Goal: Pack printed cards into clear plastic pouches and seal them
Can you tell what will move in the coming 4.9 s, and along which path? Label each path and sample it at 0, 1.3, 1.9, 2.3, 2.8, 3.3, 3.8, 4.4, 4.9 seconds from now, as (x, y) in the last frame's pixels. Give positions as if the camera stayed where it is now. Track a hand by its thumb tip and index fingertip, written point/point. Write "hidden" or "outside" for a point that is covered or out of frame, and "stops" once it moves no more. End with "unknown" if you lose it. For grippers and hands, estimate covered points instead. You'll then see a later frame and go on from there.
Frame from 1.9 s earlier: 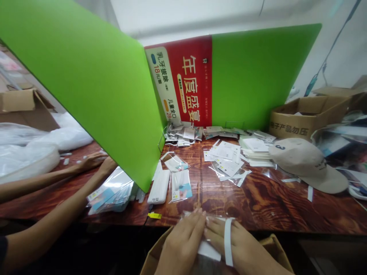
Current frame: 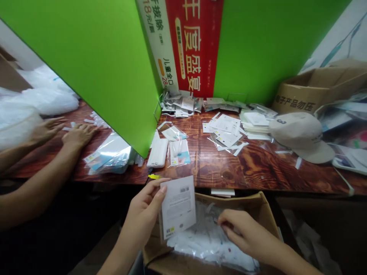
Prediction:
clear pouch with printed card: (178, 206) (213, 239) (217, 247) (218, 233) (220, 243) outside hidden hidden hidden
left hand: (167, 185)/(168, 178) (195, 210)/(192, 216) (193, 222)/(195, 226) (207, 227)/(192, 187) (211, 239)/(195, 193) (209, 235)/(207, 185) (193, 195)/(196, 182) (209, 165)/(213, 158) (208, 161)/(212, 157)
right hand: (226, 223)/(222, 229) (235, 209)/(223, 209) (237, 229)/(227, 218) (246, 212)/(235, 206) (216, 208)/(205, 184) (315, 211)/(301, 190) (255, 194)/(240, 187) (205, 115)/(206, 109) (209, 110)/(210, 106)

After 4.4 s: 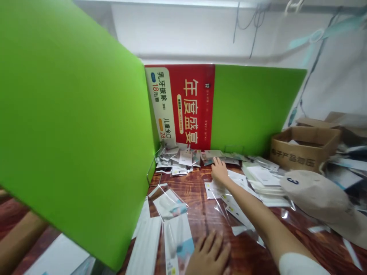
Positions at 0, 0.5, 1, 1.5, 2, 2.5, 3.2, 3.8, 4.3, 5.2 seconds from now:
clear pouch with printed card: (212, 157) (212, 157) (206, 159) (229, 210) outside outside hidden hidden hidden hidden
left hand: (228, 268)/(230, 249) (224, 257)/(229, 246) (226, 255)/(230, 246) (230, 263)/(213, 230) outside outside outside outside unknown
right hand: (207, 173)/(208, 166) (210, 167)/(211, 161) (203, 165)/(204, 160) (258, 242)/(239, 212) unknown

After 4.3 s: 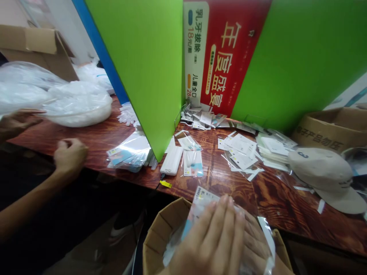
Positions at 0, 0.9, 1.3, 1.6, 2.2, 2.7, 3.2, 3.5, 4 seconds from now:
clear pouch with printed card: (221, 225) (216, 250) (211, 252) (211, 245) (195, 213) (210, 243) (223, 260) (224, 266) outside
left hand: (234, 239)/(241, 215) (210, 230)/(212, 208) (208, 228)/(209, 206) (206, 230)/(209, 205) (185, 193)/(182, 189) (199, 209)/(197, 199) (195, 226)/(198, 230) (195, 227)/(199, 238) (201, 226)/(205, 210)
right hand: (231, 256)/(216, 242) (224, 218)/(215, 209) (212, 212)/(203, 206) (230, 188)/(226, 194) (231, 256)/(223, 265) (221, 205)/(217, 204) (238, 227)/(233, 229) (240, 234)/(237, 237) (263, 242)/(255, 242)

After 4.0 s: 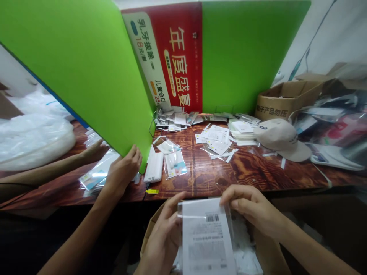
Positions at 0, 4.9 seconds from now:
left hand: (179, 212)/(184, 199) (180, 198)/(182, 183)
right hand: (228, 204)/(222, 206) (203, 222)/(190, 211)

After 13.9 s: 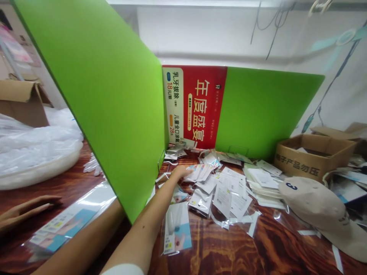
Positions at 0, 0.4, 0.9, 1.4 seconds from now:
clear pouch with printed card: (198, 173) (201, 172) (202, 170) (219, 185)
left hand: (190, 171)/(188, 169) (195, 171)/(192, 172) (196, 165)/(194, 166) (215, 183)/(217, 190)
right hand: (290, 210)/(279, 203) (299, 195)/(284, 190) (293, 192)/(279, 191) unknown

